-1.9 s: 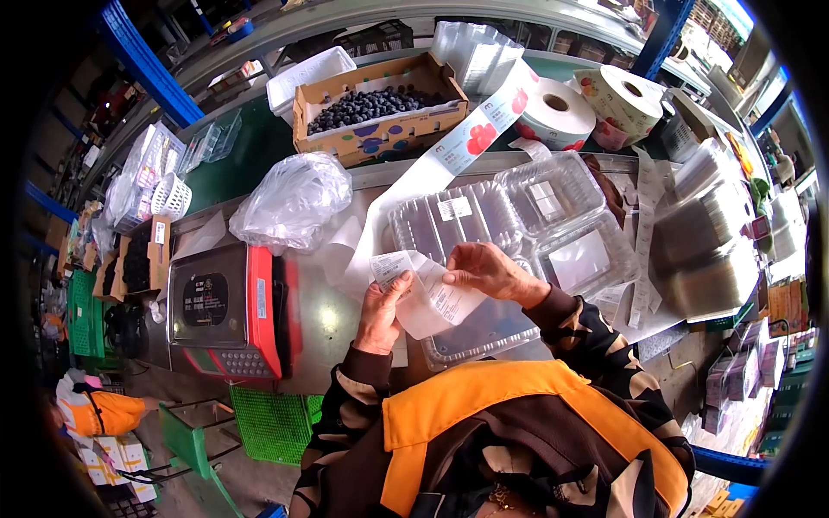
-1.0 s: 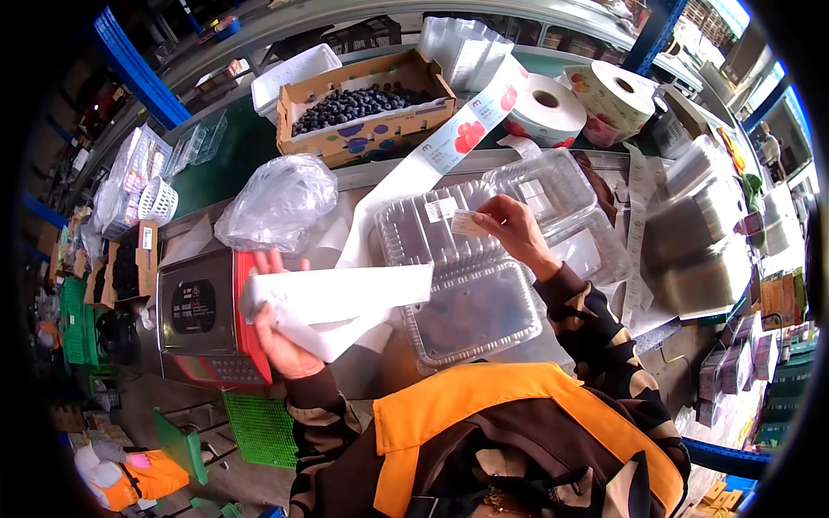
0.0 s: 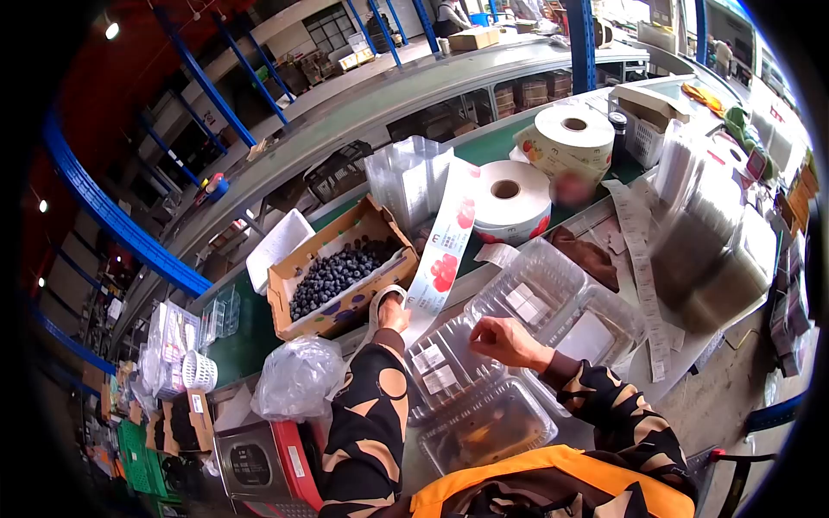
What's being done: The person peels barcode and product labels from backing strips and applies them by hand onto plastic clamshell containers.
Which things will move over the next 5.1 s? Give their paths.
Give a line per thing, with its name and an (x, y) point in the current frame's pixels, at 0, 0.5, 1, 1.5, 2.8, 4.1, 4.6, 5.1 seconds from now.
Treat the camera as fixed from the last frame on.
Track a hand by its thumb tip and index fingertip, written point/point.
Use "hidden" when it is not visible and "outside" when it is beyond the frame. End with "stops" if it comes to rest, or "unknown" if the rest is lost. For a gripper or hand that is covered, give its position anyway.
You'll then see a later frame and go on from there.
white barcode label strip: (383, 300) (350, 247) (198, 394) (300, 462) (338, 459) (251, 495) (348, 476) (300, 486)
cherry tomato label strip: (440, 265) (446, 227) (309, 367) (332, 410) (363, 401) (343, 405) stops
cherry tomato product label: hidden hidden hidden (350, 435) (381, 431) (461, 397) (406, 449) (484, 422)
left hand: (410, 311)/(396, 294) (411, 262)/(381, 258) (242, 416)/(225, 410) (338, 468)/(328, 463) (376, 466)/(362, 459) (270, 473)/(263, 465) (359, 482)/(360, 473) (328, 484)/(324, 480)
right hand: (474, 345)/(480, 339) (487, 193)/(458, 214) (461, 229)/(451, 237) (343, 483)/(345, 462) (382, 480)/(392, 465) (483, 369)/(485, 388) (453, 423)/(447, 402) (506, 398)/(506, 392)

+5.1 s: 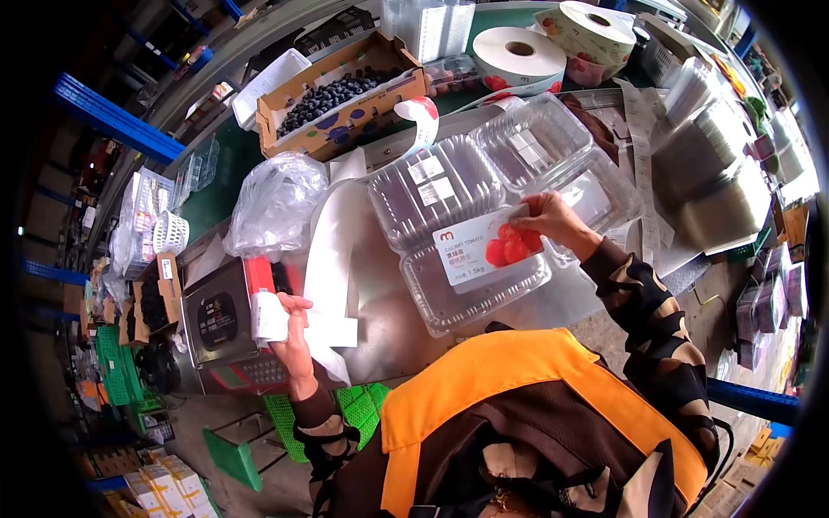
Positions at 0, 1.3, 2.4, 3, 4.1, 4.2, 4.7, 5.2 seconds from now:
white barcode label strip: (272, 317) (389, 258) (423, 280) (375, 260) (386, 264) (373, 262) (384, 251) (394, 253)
clear plastic clamshell: (453, 231) (453, 231) (543, 113) (554, 170) stops
cherry tomato product label: (487, 246) (473, 266) (577, 134) (575, 202) stops
small white barcode sticker: hidden hidden hidden hidden (416, 251) (436, 165) (424, 175) (428, 172)
left hand: (305, 314)/(302, 307) (409, 262)/(416, 254) (441, 288)/(433, 271) (367, 246)/(380, 227) (361, 259)/(361, 249) (342, 262)/(340, 252) (366, 254)/(348, 237) (382, 258)/(374, 231)
right hand: (512, 222)/(511, 218) (492, 309)/(460, 292) (615, 140)/(619, 129) (631, 192)/(668, 185) (424, 257)/(428, 248) (436, 155)/(440, 156) (419, 174)/(432, 164) (406, 241)/(407, 232)

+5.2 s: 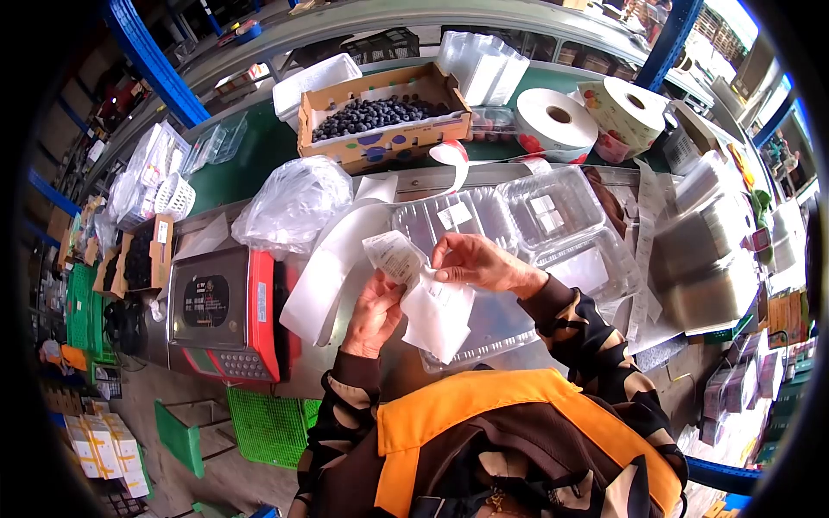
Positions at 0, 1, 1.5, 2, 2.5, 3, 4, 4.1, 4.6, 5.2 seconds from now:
white barcode label strip: (417, 285) (350, 299) (279, 245) (342, 184) (347, 204) (361, 212) (367, 319) (379, 329) (315, 311) (406, 308)
cherry tomato label strip: (356, 223) (356, 223) (356, 223) (417, 190) (411, 179) (426, 180) (409, 178) stops
cherry tomato product label: hidden hidden hidden (427, 188) (410, 186) (424, 195) (412, 279) (427, 288) (486, 309) (478, 314)
small white barcode sticker: (429, 275) (473, 231) (460, 238) stops
left hand: (401, 286)/(399, 259) (320, 287)/(315, 256) (317, 247)/(313, 246) (375, 203)/(367, 200) (384, 224)/(374, 211) (396, 232)/(392, 216) (351, 286)/(361, 285) (359, 293)/(370, 288) (355, 319)/(360, 314) (434, 339)/(438, 332)
right hand: (436, 277)/(438, 269) (484, 225)/(485, 225) (490, 220)/(501, 214) (466, 245)/(469, 239) (391, 225)/(402, 210) (420, 232)/(424, 223) (482, 238)/(482, 221) (487, 270)/(464, 262) (516, 295)/(515, 290) (523, 283)/(539, 268)

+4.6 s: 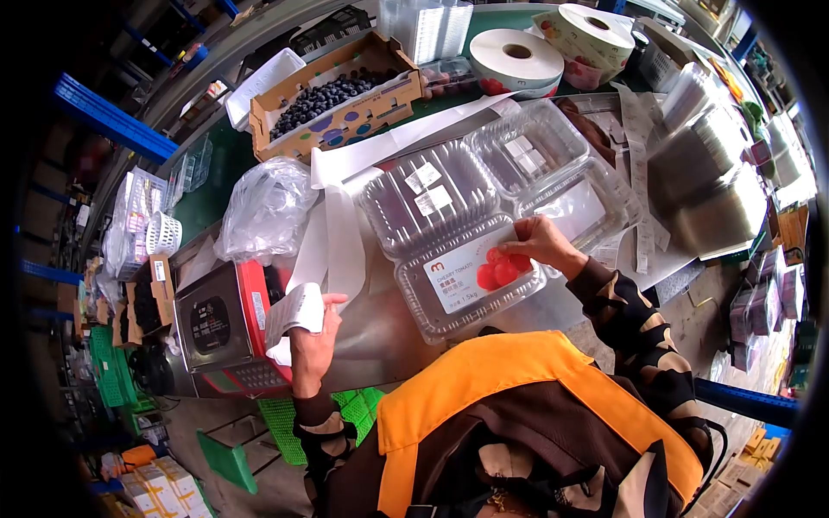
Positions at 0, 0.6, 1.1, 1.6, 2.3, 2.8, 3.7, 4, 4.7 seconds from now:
white barcode label strip: (295, 311) (389, 285) (361, 250) (391, 290) (356, 263) (379, 272) (345, 256) (355, 252) (381, 251)
clear plastic clamshell: (449, 241) (450, 237) (450, 238) (447, 230) (551, 179) stops
cherry tomato product label: (478, 268) (471, 275) (465, 270) (515, 244) (576, 211) stops
small white barcode sticker: hidden hidden hidden hidden hidden (380, 266) (418, 170) (417, 179) (417, 179)
left hand: (335, 309)/(341, 303) (425, 311)/(428, 303) (402, 262)/(405, 258) (427, 292)/(427, 275) (321, 229)/(353, 200) (351, 254)/(360, 238) (305, 255)/(303, 246) (325, 246)/(310, 232) (358, 251)/(362, 233)
right hand: (503, 248)/(502, 243) (509, 234)/(523, 214) (489, 312)/(457, 297) (428, 256)/(418, 243) (627, 192)/(655, 182) (393, 276)/(386, 248) (414, 163)/(421, 161) (417, 164)/(429, 149) (402, 250)/(399, 230)

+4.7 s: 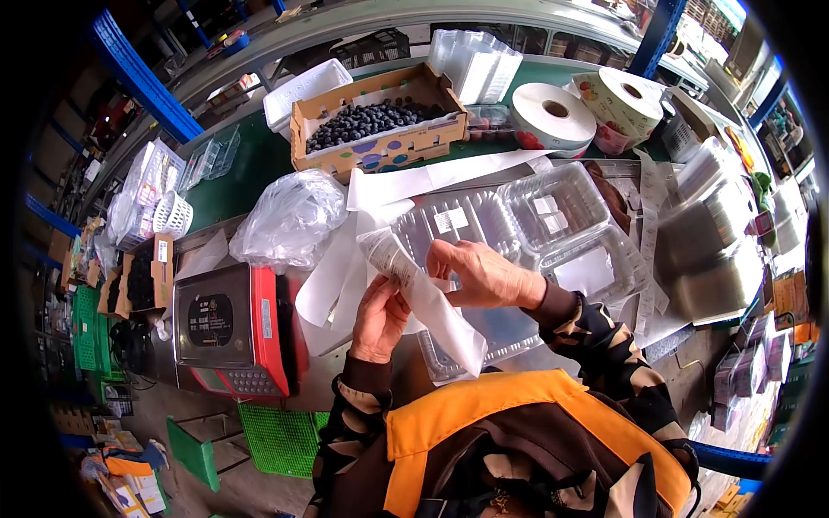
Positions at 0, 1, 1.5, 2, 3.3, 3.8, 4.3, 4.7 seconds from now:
white barcode label strip: (417, 287) (377, 302) (295, 329) hidden (359, 294) (407, 323) (385, 291) (365, 295)
clear plastic clamshell: (466, 278) (466, 278) (466, 278) hidden (571, 239) stops
small white barcode sticker: (451, 220) (451, 220) (451, 220) (451, 220) (548, 190) (544, 205) stops
small white barcode sticker: (414, 275) (436, 273) (460, 243) (467, 245) (554, 212) (551, 223) stops
small white barcode sticker: hidden hidden hidden hidden hidden (401, 317) (402, 281) (430, 280)
left hand: (392, 282)/(398, 265) (331, 293)/(327, 276) (260, 327)/(245, 284) unknown
right hand: (441, 290)/(442, 272) (461, 274)/(465, 268) (467, 237)/(480, 217) unknown

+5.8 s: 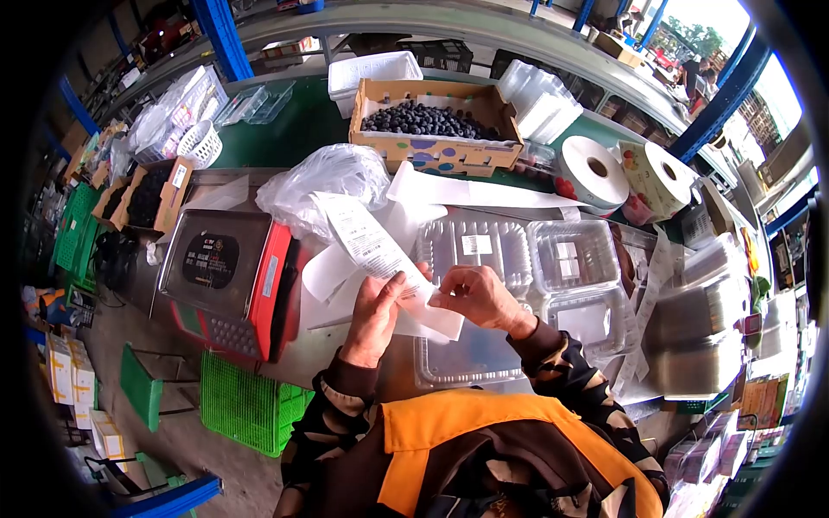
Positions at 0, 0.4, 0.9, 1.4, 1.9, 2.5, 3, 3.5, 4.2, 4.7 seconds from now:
white barcode label strip: (382, 256) (403, 280) (411, 291) (410, 291) (248, 294) (477, 189) (530, 178) (335, 82) (295, 262) (170, 279)
cherry tomato label strip: (447, 192) (447, 192) (447, 192) (447, 192) (447, 192) (500, 201) (543, 192) (433, 188) (481, 228) (505, 201)
cherry tomato product label: hidden hidden hidden hidden hidden hidden hidden (458, 183) (386, 330) (401, 245)
small white barcode sticker: (409, 287) (407, 297) (420, 306) (427, 314) (482, 265) (479, 263) (479, 263) (479, 263) hidden hidden
left hand: (402, 278)/(406, 257) (402, 281)/(408, 272) (415, 290)/(418, 281) (415, 296)/(417, 288) (221, 279)/(198, 235) (452, 207)/(451, 190) (488, 180)/(495, 173) (366, 202)/(353, 175) (329, 308)/(330, 295) (200, 269)/(203, 265)
right hand: (433, 305)/(445, 298) (446, 306)/(451, 301) (452, 317)/(444, 305) (452, 329)/(452, 323) (491, 261)/(500, 258) (566, 233)/(571, 237) (614, 195)/(612, 205) (584, 90)/(580, 110) (360, 310)/(372, 304) (369, 226)/(375, 223)

